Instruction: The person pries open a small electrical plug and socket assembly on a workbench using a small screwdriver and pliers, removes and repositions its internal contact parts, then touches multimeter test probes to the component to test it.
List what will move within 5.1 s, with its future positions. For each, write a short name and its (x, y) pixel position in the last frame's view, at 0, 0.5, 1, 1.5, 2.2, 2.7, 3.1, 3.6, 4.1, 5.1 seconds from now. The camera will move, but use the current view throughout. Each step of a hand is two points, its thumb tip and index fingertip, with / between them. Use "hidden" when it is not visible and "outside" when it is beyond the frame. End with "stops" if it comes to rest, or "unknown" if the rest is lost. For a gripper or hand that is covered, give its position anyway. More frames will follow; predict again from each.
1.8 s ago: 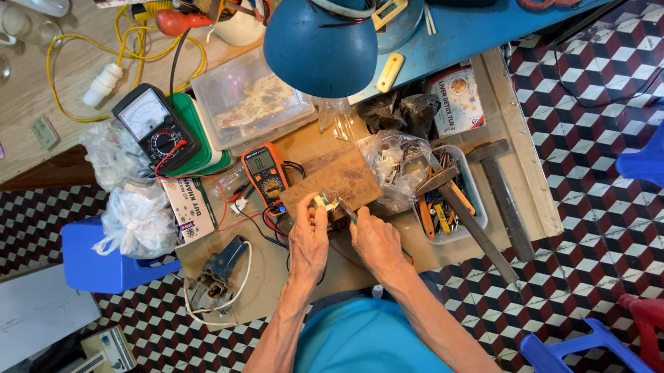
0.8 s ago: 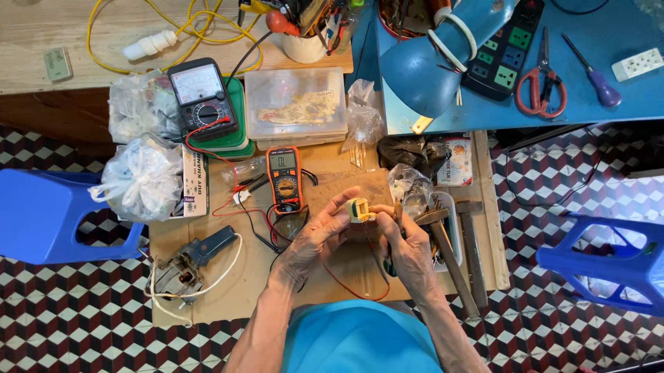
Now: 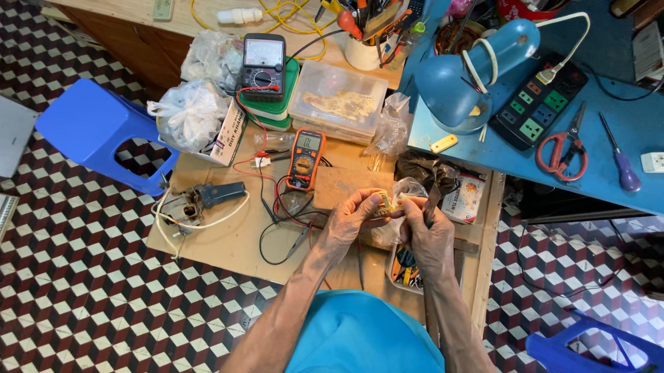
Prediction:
small yellow and green coil bobbin: (382, 205) (382, 207) (388, 200) (382, 209) (381, 204) (371, 203) (368, 201) (371, 202) (377, 203) (380, 212)
green-handled utility knife: (430, 209) (409, 224) (420, 216) (426, 210) (419, 213) (427, 212) (420, 220) (401, 214) (399, 219) (396, 245)
cream plastic bobbin cover: hidden hidden hidden (406, 196) (406, 198) (404, 203) (403, 198) (371, 199) (371, 196) (396, 197)
left hand: (373, 198)/(384, 195) (374, 206)/(379, 195) (376, 198)/(386, 189) (370, 202)/(387, 203) (368, 199)/(378, 193) (356, 198)/(373, 195) (353, 198)/(364, 186) (372, 204)/(368, 188) (366, 201)/(376, 202) (375, 211)/(381, 201)
right hand: (408, 203)/(399, 203) (393, 214)/(398, 201) (405, 199)/(405, 195) (414, 191)/(406, 204) (402, 197)/(400, 206) (412, 197)/(406, 209) (409, 193)/(404, 206) (386, 206)/(384, 203) (390, 207)/(390, 203) (403, 205)/(396, 208)

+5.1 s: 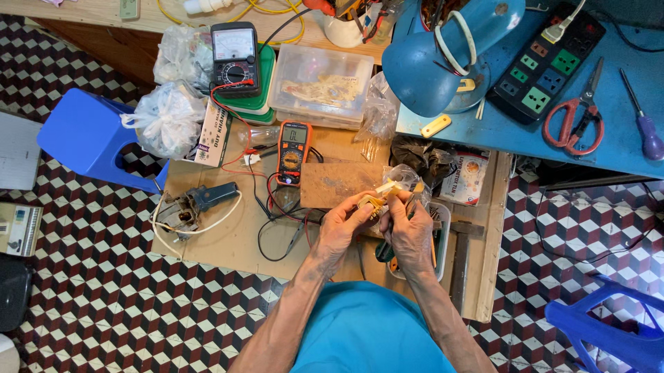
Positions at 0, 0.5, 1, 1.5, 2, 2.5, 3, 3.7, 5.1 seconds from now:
small yellow and green coil bobbin: (373, 205) (360, 212) (353, 207) (343, 197) (339, 197) (351, 205) (374, 208) (390, 215) (393, 222)
green-handled utility knife: (392, 238) (411, 222) (431, 228) (412, 182) (421, 173) (430, 214) (405, 215) (412, 226) (428, 223)
cream plastic bobbin cover: (389, 189) (391, 178) (416, 178) (392, 160) (399, 152) hidden hidden hidden hidden
left hand: (367, 206)/(375, 193) (350, 214)/(360, 198) (340, 205)/(351, 198) (324, 193)/(342, 191) (319, 192)/(340, 191) (334, 200)/(353, 199) (357, 202)/(375, 203) (378, 209)/(390, 210) (396, 231)/(397, 209)
right hand: (396, 197)/(390, 199) (399, 185)/(394, 188) (420, 189)/(420, 192) (398, 172)/(404, 170) (405, 163)/(411, 162) (410, 200)/(414, 210) (380, 216)/(380, 197) (400, 212)/(402, 199) (407, 218)/(405, 212)

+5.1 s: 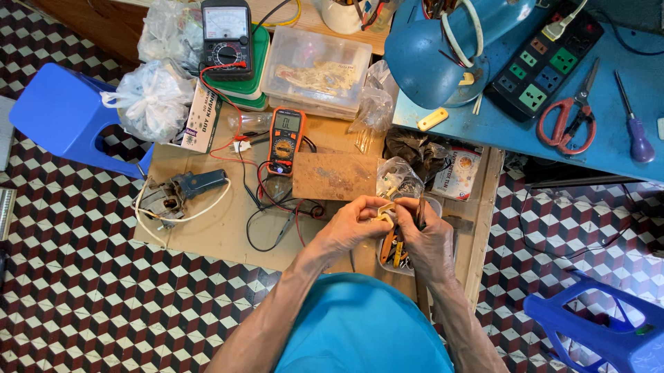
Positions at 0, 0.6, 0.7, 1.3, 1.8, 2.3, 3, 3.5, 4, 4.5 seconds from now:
small yellow and green coil bobbin: (385, 216) (357, 224) (353, 221) (368, 203) (381, 178) (388, 160) (391, 147) (391, 147) (389, 153) (380, 145)
green-handled utility knife: (420, 218) (433, 223) (433, 210) (408, 241) (410, 205) (418, 177) (424, 168) (421, 166) (420, 170) (418, 172)
small yellow plastic fragment: (387, 208) (416, 193) (411, 190) hidden hidden hidden hidden hidden hidden hidden
left hand: (388, 224)/(389, 203) (378, 233)/(363, 214) (371, 230)/(358, 213) (369, 215)/(366, 188) (383, 195)/(380, 165) (379, 165)/(380, 145) (389, 157)/(386, 129) (388, 157)/(383, 121) (390, 163)/(384, 122) (373, 147)/(370, 127)
right hand: (399, 212)/(398, 206) (423, 191)/(419, 193) (420, 186)/(415, 188) (399, 204)/(387, 202) (392, 182)/(388, 184) (396, 163)/(395, 162) (401, 153)/(401, 149) (406, 151)/(397, 146) (401, 152)/(395, 149) (404, 155)/(401, 144)

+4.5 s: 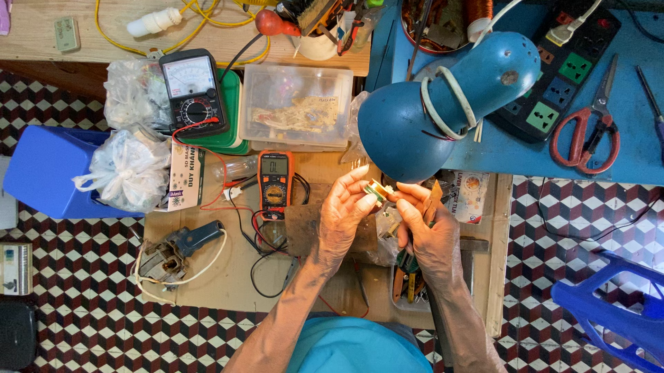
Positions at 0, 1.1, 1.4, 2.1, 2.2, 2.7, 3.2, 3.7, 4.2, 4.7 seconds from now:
small yellow and green coil bobbin: (378, 193) (378, 202) (378, 203) (377, 204) (377, 204) (375, 206) (372, 207) (373, 204) (379, 199) (384, 200)
green-handled utility knife: (423, 220) (423, 220) (423, 221) (423, 219) (423, 219) (421, 222) (417, 224) stops
left hand: (370, 198)/(365, 170) (361, 196)/(373, 191) (362, 198)/(373, 191) (362, 199)/(372, 193) (362, 199)/(372, 193) (360, 200)/(370, 191) (357, 200)/(369, 190) (358, 197)/(371, 190) (362, 202)/(373, 186) (372, 210)/(376, 197)
right hand: (405, 203)/(400, 187) (399, 203)/(392, 196) (398, 202)/(392, 197) (397, 205)/(392, 199) (397, 204)/(392, 200) (397, 206)/(392, 200) (394, 207)/(389, 203) (398, 210)/(391, 202) (388, 218)/(391, 205) (399, 205)/(395, 196)

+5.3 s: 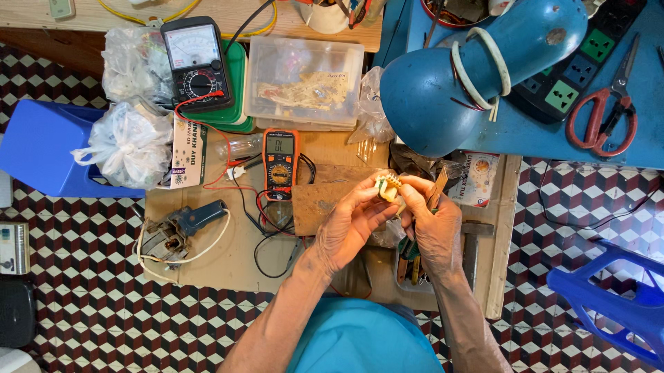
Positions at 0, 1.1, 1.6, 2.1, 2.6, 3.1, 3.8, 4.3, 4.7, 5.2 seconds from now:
small yellow and green coil bobbin: (388, 186) (381, 182) (379, 182) (370, 189) (350, 202) (353, 200) (358, 196) (360, 199) (356, 203) (350, 203)
green-handled utility knife: (428, 209) (422, 236) (404, 216) (399, 227) (428, 254) (409, 265) (392, 233) (384, 230) (386, 229) (394, 277)
left hand: (370, 188)/(387, 172) (373, 190)/(377, 169) (376, 191)/(374, 169) (376, 196)/(370, 167) (342, 205)/(345, 189) (349, 209)/(348, 186) (352, 213)/(350, 186) (354, 214)/(354, 190) (354, 216)/(355, 194) (343, 212)/(361, 190)
right hand: (409, 188)/(401, 182) (429, 199)/(410, 184) (390, 217)/(392, 181) (396, 213)/(387, 192) (412, 215)/(405, 196) (392, 226)/(386, 201) (378, 238)/(380, 198) (374, 235)/(376, 194) (372, 228)/(365, 201) (378, 231)/(367, 212)

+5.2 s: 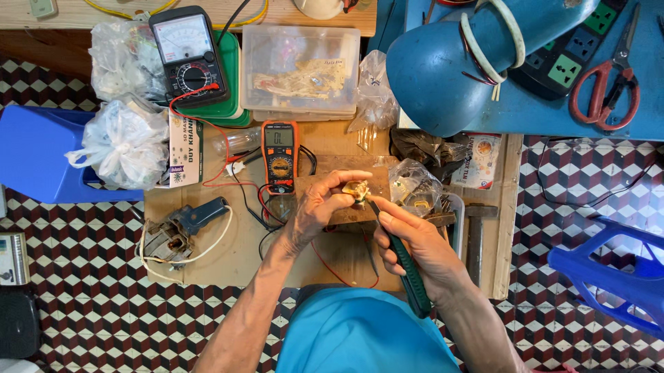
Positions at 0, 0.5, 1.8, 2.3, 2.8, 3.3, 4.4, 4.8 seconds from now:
small yellow and green coil bobbin: (356, 191) (355, 188) (360, 187) (375, 164) (365, 157) (372, 148) (380, 145) (368, 147)
green-handled utility knife: (405, 261) (411, 253) (409, 243) (423, 225) (454, 236) (419, 220) (423, 217) (415, 220)
left hand: (350, 200)/(367, 177) (345, 190)/(349, 174) (368, 197)/(354, 178) (373, 155)/(384, 148) (355, 159)/(366, 141) (351, 144)/(375, 142) (362, 141)/(379, 133) (348, 135)/(372, 148)
right hand: (387, 217)/(374, 198) (397, 209)/(387, 189) (394, 208)/(388, 183) (420, 183)/(413, 159) (448, 196)/(442, 177) (409, 182)/(396, 158) (408, 170)/(395, 149) (398, 177)/(384, 156)

